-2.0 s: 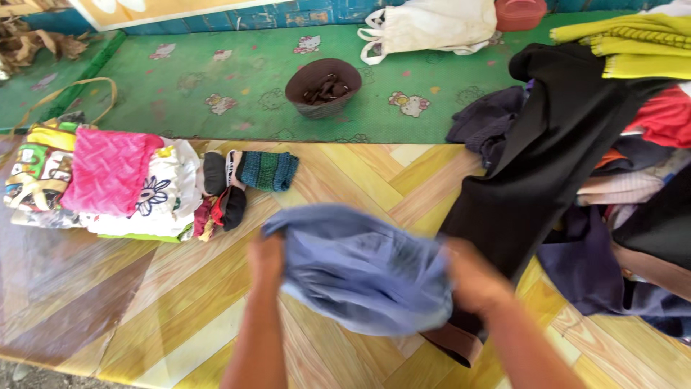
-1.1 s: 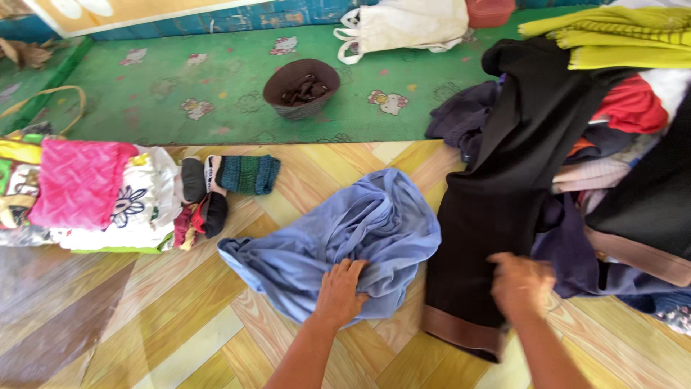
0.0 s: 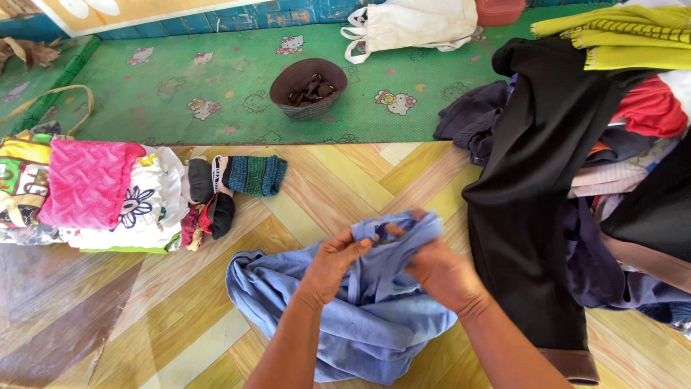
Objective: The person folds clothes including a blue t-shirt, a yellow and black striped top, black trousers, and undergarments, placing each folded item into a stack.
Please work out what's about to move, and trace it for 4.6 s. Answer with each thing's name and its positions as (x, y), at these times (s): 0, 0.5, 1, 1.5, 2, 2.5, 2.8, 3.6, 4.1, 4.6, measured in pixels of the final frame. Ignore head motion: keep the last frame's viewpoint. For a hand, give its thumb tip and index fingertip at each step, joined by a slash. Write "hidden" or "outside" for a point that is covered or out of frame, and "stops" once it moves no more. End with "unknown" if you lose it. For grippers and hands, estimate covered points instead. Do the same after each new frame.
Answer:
blue sleeveless t-shirt: (356, 303) (369, 277) (360, 261) (372, 240) (381, 226) (385, 243) (379, 235) (338, 202) (355, 242) (349, 270)
left hand: (369, 242)/(377, 239) (323, 216)/(322, 198) (361, 302)/(362, 295) (382, 282)/(379, 301) (260, 224)/(261, 221) (293, 270)/(284, 231) (267, 249)/(263, 229) (227, 269)/(237, 255) (245, 323)/(247, 312) (228, 354)/(222, 326)
right hand: (420, 252)/(409, 214) (461, 221)/(438, 213) (456, 220)/(435, 220) (422, 236)/(413, 225) (489, 194)/(476, 183) (472, 204)/(471, 198) (473, 193)/(468, 182) (442, 251)/(440, 229) (435, 318)/(430, 291) (450, 359)/(438, 355)

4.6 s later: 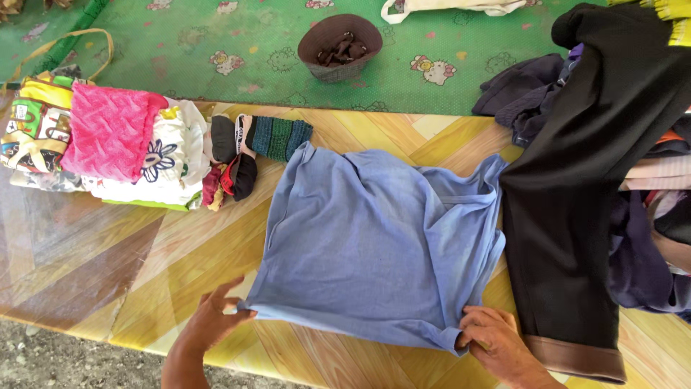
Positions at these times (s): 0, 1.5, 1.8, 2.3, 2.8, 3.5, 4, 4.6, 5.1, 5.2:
blue sleeveless t-shirt: (373, 246) (389, 253) (398, 249) (396, 240) (394, 240) (392, 240) (391, 242) (396, 235) stops
left hand: (249, 319)/(244, 291) (345, 182)/(342, 159) (326, 178)/(305, 158) (294, 158)/(292, 144) (301, 159)/(293, 150) (297, 162)/(284, 148) (285, 161)/(286, 153) (302, 152)/(287, 139) (309, 149)/(306, 138) (302, 146)/(300, 139)
right hand: (472, 344)/(460, 338) (441, 200)/(455, 178) (483, 191)/(508, 173) (479, 183)/(480, 161) (458, 177)/(460, 170) (421, 172)/(442, 180) (441, 171)/(447, 178) (442, 161)/(438, 159) (444, 164)/(442, 149) (446, 169)/(441, 153)

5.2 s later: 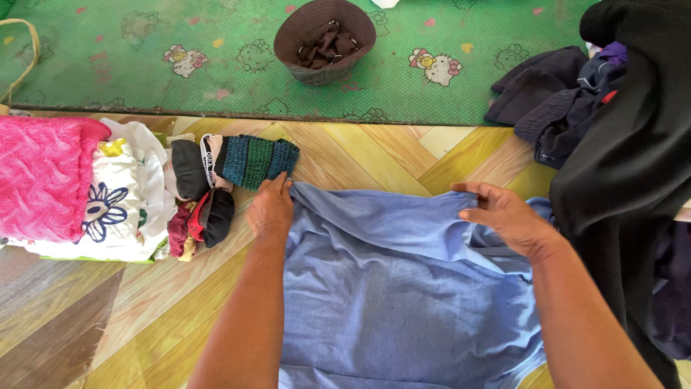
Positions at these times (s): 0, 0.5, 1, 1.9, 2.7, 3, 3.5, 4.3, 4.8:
blue sleeveless t-shirt: (408, 290) (396, 279) (401, 280) (405, 283) (411, 275) (410, 287) (409, 323) (406, 313) (417, 316)
left hand: (288, 182)/(285, 173) (249, 171)/(256, 172) (290, 207)/(281, 207) (285, 216)/(279, 219) (293, 181)/(300, 161) (266, 200)/(273, 186) (254, 266)/(264, 254) (307, 248)/(286, 220) (299, 346)/(302, 333)
right hand: (460, 213)/(452, 190) (471, 184)/(476, 175) (474, 174)/(473, 163) (458, 193)/(461, 175) (462, 194)/(462, 185) (483, 226)/(483, 209) (489, 296)/(474, 287) (442, 267)/(463, 234) outside/(450, 371)

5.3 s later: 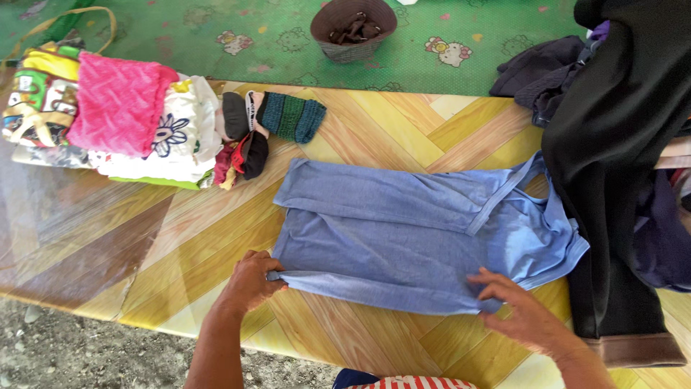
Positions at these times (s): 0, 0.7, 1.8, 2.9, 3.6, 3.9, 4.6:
blue sleeveless t-shirt: (421, 238) (424, 242) (425, 244) (391, 250) (398, 250) (396, 251) (391, 256)
left hand: (285, 291)/(284, 274) (277, 257)/(279, 254) (302, 230)/(267, 211) (304, 242)/(286, 203) (314, 253)/(299, 227) (318, 259)/(277, 234) (309, 256)/(282, 241)
right hand: (479, 321)/(477, 307) (487, 271)/(486, 269) (406, 254)/(408, 222) (388, 260)/(380, 245) (365, 287)/(343, 266) (373, 278)/(365, 246) (469, 207)/(482, 200)

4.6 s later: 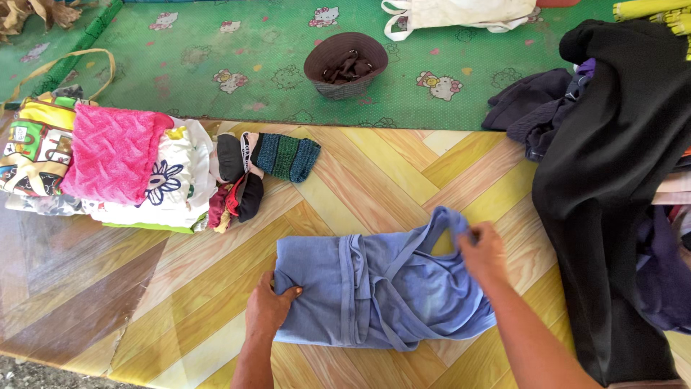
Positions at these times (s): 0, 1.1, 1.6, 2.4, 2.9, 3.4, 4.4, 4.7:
blue sleeveless t-shirt: (383, 287) (388, 287) (417, 283) (466, 288) (457, 290) (454, 292) (469, 301) (390, 295)
left hand: (301, 290)/(273, 275) (296, 295)/(274, 291) (368, 284)/(361, 251) (446, 269)/(444, 243) (449, 291)/(424, 253) (412, 288)/(369, 256) (459, 358)/(466, 332) (299, 269)/(332, 265)
right hand: (459, 237)/(471, 229) (450, 287)/(452, 270) (381, 341)/(371, 297) (496, 291)/(495, 267) (454, 288)/(463, 254) (462, 289)/(465, 257) (481, 266)/(439, 268) (424, 250)/(385, 251)

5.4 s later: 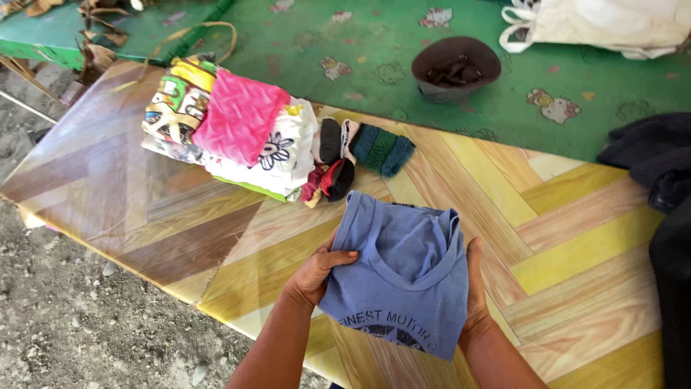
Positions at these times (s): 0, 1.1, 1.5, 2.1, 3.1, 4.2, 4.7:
blue sleeveless t-shirt: (397, 276) (241, 111) (247, 114) (265, 130) (257, 126) stops
black trousers with brown cuffs: (676, 270) (676, 270) (676, 270) (676, 270) (676, 270) (676, 270) outside
left hand: (356, 256)/(361, 220) (211, 104)/(218, 73) (226, 107)/(211, 72) (269, 130)/(273, 112) (346, 170)/(357, 155) (536, 295)/(547, 266) (541, 309)/(547, 276)
right hand: (472, 234)/(423, 228) (272, 116)/(278, 106) (278, 113)/(306, 91) (278, 136)/(282, 119) (350, 206)/(354, 187) (573, 311)/(587, 282) outside

